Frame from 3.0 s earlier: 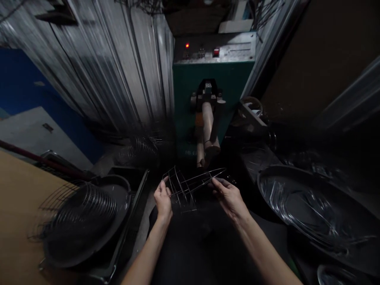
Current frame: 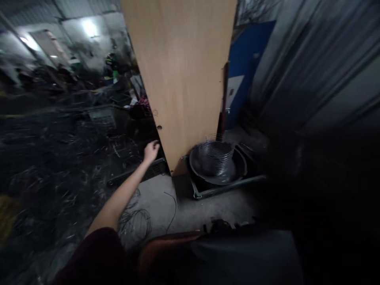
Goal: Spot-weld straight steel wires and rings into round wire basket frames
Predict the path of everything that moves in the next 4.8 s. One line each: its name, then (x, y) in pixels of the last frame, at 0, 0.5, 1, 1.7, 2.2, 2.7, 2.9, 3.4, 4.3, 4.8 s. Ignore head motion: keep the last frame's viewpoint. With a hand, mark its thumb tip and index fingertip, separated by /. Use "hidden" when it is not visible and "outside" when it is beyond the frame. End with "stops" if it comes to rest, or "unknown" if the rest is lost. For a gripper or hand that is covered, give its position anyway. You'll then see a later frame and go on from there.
round wire basket frame: hidden (226, 144) outside outside outside outside outside outside outside outside
left hand: (161, 142)/(160, 141) (223, 128)/(222, 132) (360, 223)/(348, 222) outside unknown

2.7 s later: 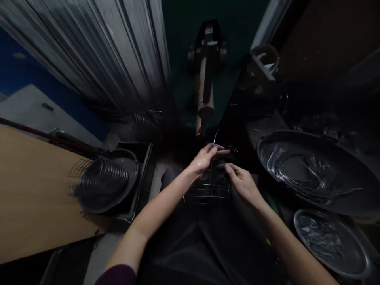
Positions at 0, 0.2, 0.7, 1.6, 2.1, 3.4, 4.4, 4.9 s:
round wire basket frame: (207, 187) (207, 187) (206, 171) (199, 147) (199, 147) (199, 153) stops
curved steel handle wire: (216, 142) (209, 148) (208, 144) (208, 132) (207, 132) (199, 142) hidden hidden
curved steel handle wire: hidden hidden hidden hidden hidden (286, 170) (230, 132) (208, 133)
left hand: (222, 145)/(224, 151) (210, 152)/(212, 153) (198, 175)/(193, 155) (194, 150)/(186, 128) (193, 147)/(186, 124) (187, 183)/(186, 174) (208, 163)/(211, 159) (187, 146)/(179, 128)
right hand: (222, 163)/(218, 166) (205, 162)/(206, 164) (202, 140)/(205, 144) (200, 121)/(204, 124) (200, 121)/(206, 126) (296, 160)/(307, 166) (227, 132)/(224, 137) (208, 116)/(210, 118)

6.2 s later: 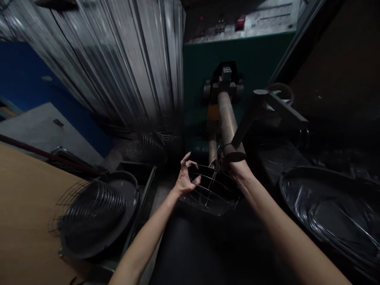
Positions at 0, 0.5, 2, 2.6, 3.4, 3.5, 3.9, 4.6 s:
round wire basket frame: (211, 191) (217, 200) (228, 274) (234, 253) (218, 188) (218, 188) (219, 185) (214, 190)
curved steel handle wire: (219, 162) (230, 169) hidden hidden hidden hidden hidden hidden
left hand: (199, 177)/(189, 153) (209, 199)/(206, 174) (245, 227)/(247, 225) (212, 249)/(221, 219) (212, 189)/(209, 171) (211, 186)/(208, 168) (211, 182)/(208, 163) (205, 181)/(201, 168)
right hand: (220, 151)/(224, 151) (237, 149)/(240, 155) (230, 252)/(228, 253) (228, 216)/(235, 222) (224, 159)/(227, 162) (223, 158)/(225, 159) (223, 154)/(229, 158) (226, 156)/(231, 155)

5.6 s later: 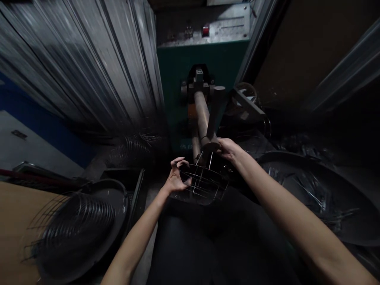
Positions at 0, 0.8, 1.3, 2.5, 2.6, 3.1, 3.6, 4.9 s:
round wire basket frame: (202, 183) (219, 213) outside (215, 270) (216, 268) (214, 262) (209, 262) (194, 216)
left hand: (191, 178)/(184, 161) (218, 193)/(220, 198) (207, 203)/(209, 212) (194, 173)/(197, 169) (194, 170)/(196, 167) (194, 169)/(195, 166) (192, 168)/(192, 169) (170, 204)/(172, 209)
right hand: (208, 138)/(214, 139) (238, 211)/(226, 202) (253, 220)/(244, 215) (221, 175)/(209, 167) (221, 172)/(209, 166) (217, 171)/(211, 168) (212, 168)/(213, 170) (316, 230)/(307, 222)

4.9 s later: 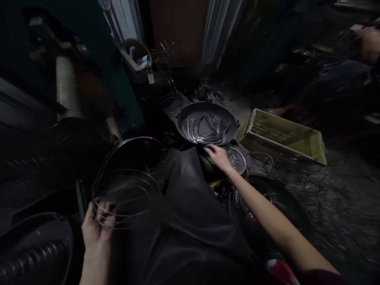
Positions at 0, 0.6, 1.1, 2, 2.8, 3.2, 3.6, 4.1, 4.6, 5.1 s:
round wire basket frame: (128, 194) (129, 183) (111, 180) (116, 178) (92, 183) (91, 182) (92, 183) (92, 178) (89, 188) (122, 193)
short steel wire piece: hidden hidden (220, 153) (206, 152) (110, 156) (107, 153) (108, 152) (108, 157) hidden hidden
left hand: (92, 202)/(97, 205) (102, 188)/(111, 183) (83, 194)/(91, 185) (88, 187)/(97, 179) (66, 193)/(82, 184) (64, 189)/(80, 181) (59, 188)/(78, 179) (52, 186)/(72, 177) (68, 199)/(84, 192) (86, 198)/(102, 195)
right hand: (204, 150)/(202, 147) (227, 158)/(233, 157) (223, 151)/(224, 149) (205, 149)/(208, 148) (108, 158)/(118, 156) (107, 157)/(116, 154) (109, 154)/(116, 152) (121, 161)/(127, 159) (82, 193)/(83, 189) (132, 201)/(132, 202)

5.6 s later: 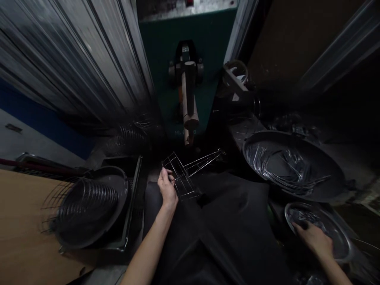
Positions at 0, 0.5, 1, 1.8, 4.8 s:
round wire basket frame: (183, 177) (174, 169) (169, 169) (169, 165) hidden
short steel wire piece: hidden (311, 211) (199, 152) (191, 147) hidden
left hand: (165, 167)/(170, 173) (157, 165)/(163, 171) (151, 164)/(158, 169) (151, 156)/(159, 162) (105, 179)/(117, 183)
right hand: (294, 219)/(305, 226) (293, 199)/(301, 203) (198, 153)/(200, 155) (192, 149)/(196, 150) (216, 200)/(216, 185)

